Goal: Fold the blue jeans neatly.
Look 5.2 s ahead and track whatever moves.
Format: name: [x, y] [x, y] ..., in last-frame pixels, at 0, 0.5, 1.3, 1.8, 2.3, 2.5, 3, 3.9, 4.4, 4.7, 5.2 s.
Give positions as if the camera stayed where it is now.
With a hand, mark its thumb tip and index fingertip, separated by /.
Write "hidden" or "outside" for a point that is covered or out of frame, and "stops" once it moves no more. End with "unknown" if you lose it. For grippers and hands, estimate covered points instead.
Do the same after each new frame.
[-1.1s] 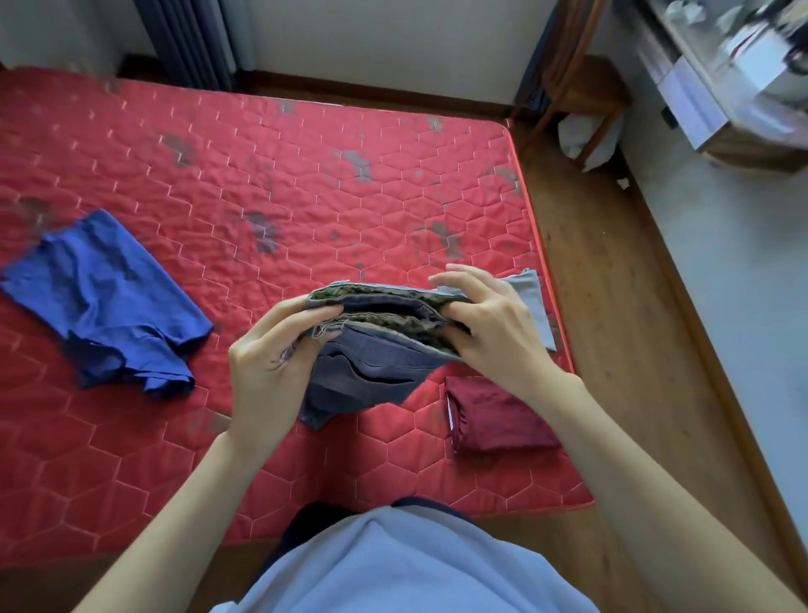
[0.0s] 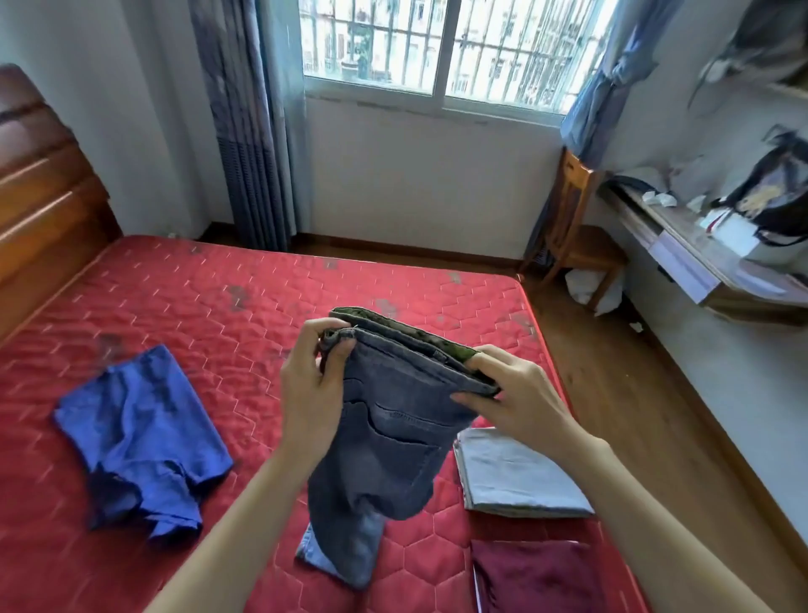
blue denim jeans: [383, 449] [444, 296] [377, 462] [354, 431] [355, 467] [356, 471] [355, 480] [352, 487] [350, 481] [347, 444] [346, 442]
left hand: [350, 340]/[349, 330] [339, 21]/outside [335, 385]/[332, 372] [316, 343]/[306, 334] [325, 456]/[310, 441] [324, 480]/[312, 470] [344, 545]/[335, 561] [335, 605]/[331, 600] [327, 539]/[323, 535] [321, 454]/[305, 454] [323, 519]/[314, 514]
right hand: [451, 395]/[464, 372] [553, 60]/outside [399, 383]/[400, 373] [372, 335]/[385, 326] [385, 439]/[396, 421] [386, 471]/[396, 453] [391, 531]/[396, 528] [375, 612]/[383, 596] [381, 545]/[383, 537] [368, 437]/[382, 436] [370, 518]/[380, 515]

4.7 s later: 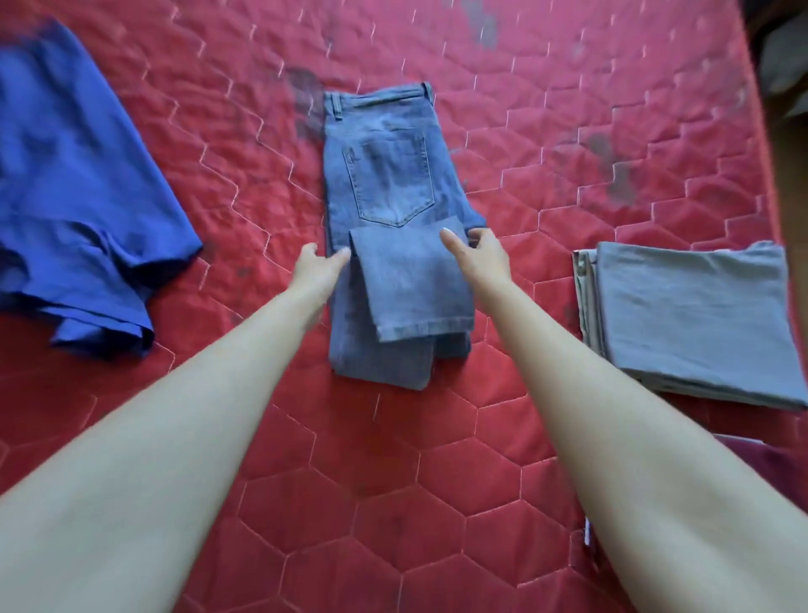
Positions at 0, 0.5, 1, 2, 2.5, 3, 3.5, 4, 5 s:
blue denim jeans: [398, 240] [396, 236] [397, 246] [414, 439] [408, 436] [410, 459] [413, 487] [427, 461] [402, 304]
left hand: [349, 250]/[321, 247] [352, 354]/[337, 344] [350, 369]/[339, 365] outside outside/[380, 604] outside outside outside [363, 262]/[354, 239]
right hand: [441, 231]/[463, 236] [429, 364]/[444, 360] [413, 376]/[425, 373] outside/[496, 601] [467, 605]/[467, 606] outside outside outside [459, 263]/[474, 241]

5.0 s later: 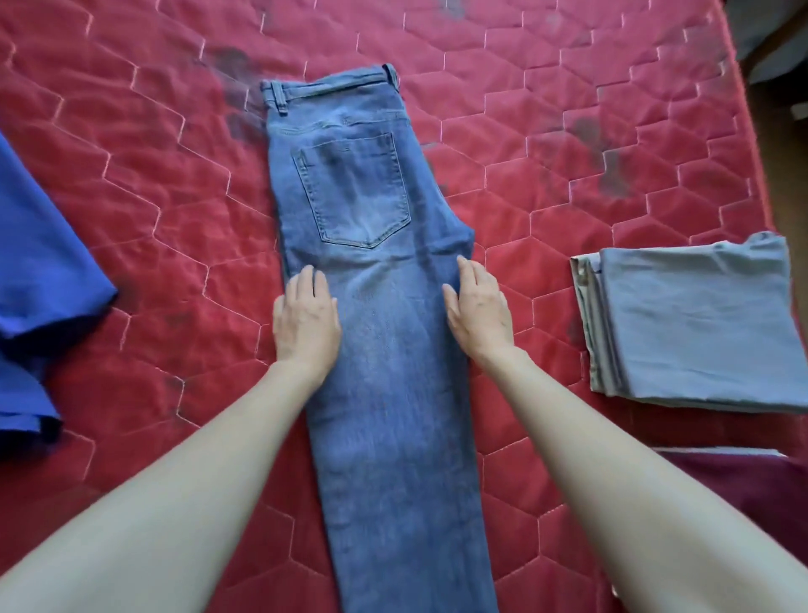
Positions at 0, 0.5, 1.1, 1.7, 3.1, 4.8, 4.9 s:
blue denim jeans: [385, 341] [380, 332] [369, 310] [378, 310] [382, 309] [395, 478] [395, 478]
left hand: [333, 295]/[319, 266] [294, 271]/[287, 268] [417, 261]/[414, 225] [406, 246]/[400, 211] [400, 248]/[401, 212] outside unknown
right hand: [448, 287]/[463, 257] [444, 294]/[461, 268] [443, 292]/[457, 268] [464, 244]/[458, 216] [464, 236]/[474, 211] outside unknown

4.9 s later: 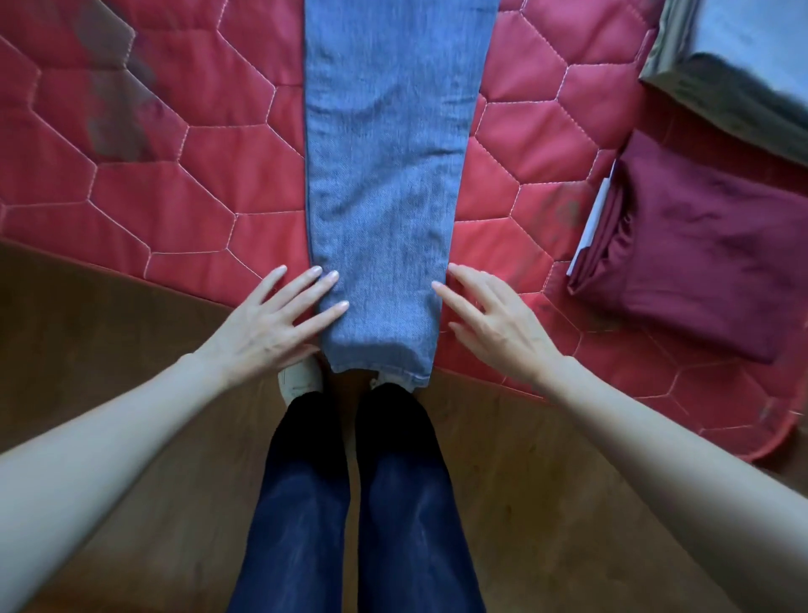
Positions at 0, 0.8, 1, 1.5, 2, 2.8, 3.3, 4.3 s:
blue denim jeans: [389, 133] [391, 133] [399, 73] outside [401, 108] [406, 61] [409, 57] [406, 73]

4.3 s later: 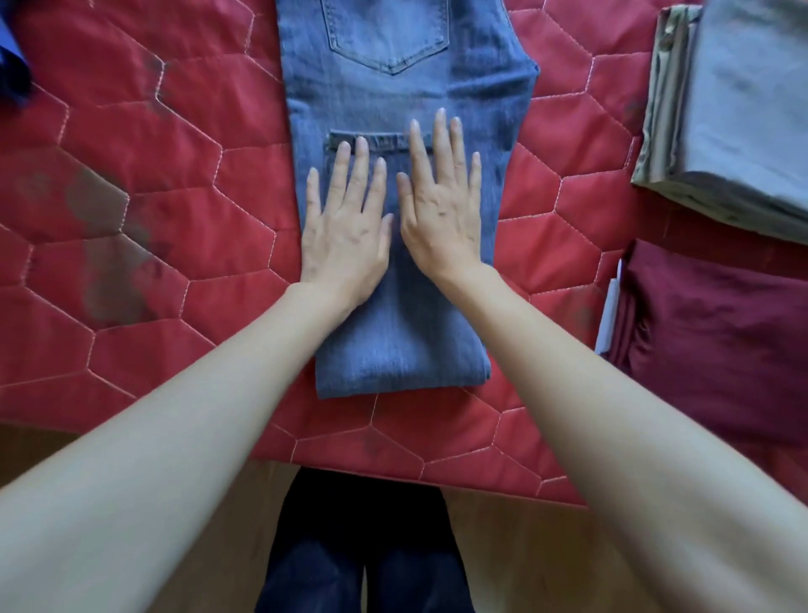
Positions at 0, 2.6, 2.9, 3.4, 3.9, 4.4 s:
blue denim jeans: [398, 177] [393, 58] [385, 131] [378, 121] [375, 130] [386, 124]
left hand: [385, 217]/[372, 160] outside outside outside [347, 44]/outside [350, 41]/outside
right hand: [406, 177]/[418, 125] outside outside outside outside [418, 169]/[438, 127]

